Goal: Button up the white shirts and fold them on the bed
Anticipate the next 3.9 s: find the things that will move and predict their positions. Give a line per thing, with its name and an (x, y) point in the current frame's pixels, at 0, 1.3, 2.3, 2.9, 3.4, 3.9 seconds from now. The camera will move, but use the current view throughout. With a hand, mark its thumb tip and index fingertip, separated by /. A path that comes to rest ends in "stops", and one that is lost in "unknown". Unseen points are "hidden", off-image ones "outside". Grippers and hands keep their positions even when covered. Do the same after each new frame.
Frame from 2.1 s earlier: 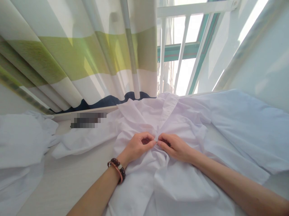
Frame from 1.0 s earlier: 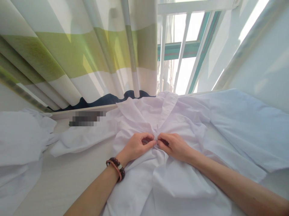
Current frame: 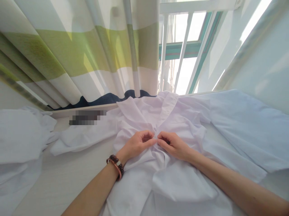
left hand: (157, 141)/(154, 142) (137, 126)/(135, 131) (157, 135)/(152, 136) (155, 135)/(155, 134) (155, 134)/(156, 135) (157, 134)/(156, 137)
right hand: (158, 141)/(162, 146) (167, 132)/(167, 129) (164, 128)/(166, 127) (158, 137)/(160, 137) (157, 136)/(157, 132) (159, 135)/(160, 136)

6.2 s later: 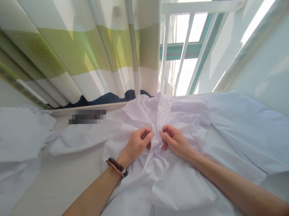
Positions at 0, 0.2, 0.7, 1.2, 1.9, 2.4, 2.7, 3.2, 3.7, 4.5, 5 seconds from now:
left hand: (155, 133)/(153, 137) (138, 124)/(139, 127) (135, 120)/(135, 123) (152, 128)/(150, 130) (155, 134)/(154, 135) (145, 124)/(144, 125) (155, 133)/(153, 133) (155, 135)/(154, 135) (156, 136)/(154, 139) (156, 137)/(155, 140) (155, 138)/(154, 143)
right hand: (160, 135)/(163, 135) (172, 126)/(173, 127) (174, 124)/(177, 127) (161, 130)/(165, 132) (157, 138)/(160, 139) (165, 127)/(168, 128) (160, 132)/(162, 133) (157, 137)/(159, 138) (157, 134)/(159, 139) (161, 136)/(158, 138) (157, 139)/(157, 139)

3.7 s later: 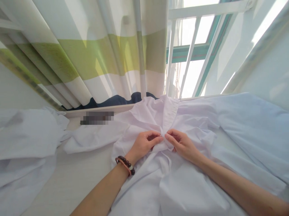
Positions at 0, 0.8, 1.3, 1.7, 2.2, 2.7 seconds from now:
left hand: (163, 138)/(162, 140) (163, 139)/(162, 142) (162, 140)/(161, 144) (164, 140)/(160, 146) (163, 139)/(160, 144) (162, 138)/(160, 143)

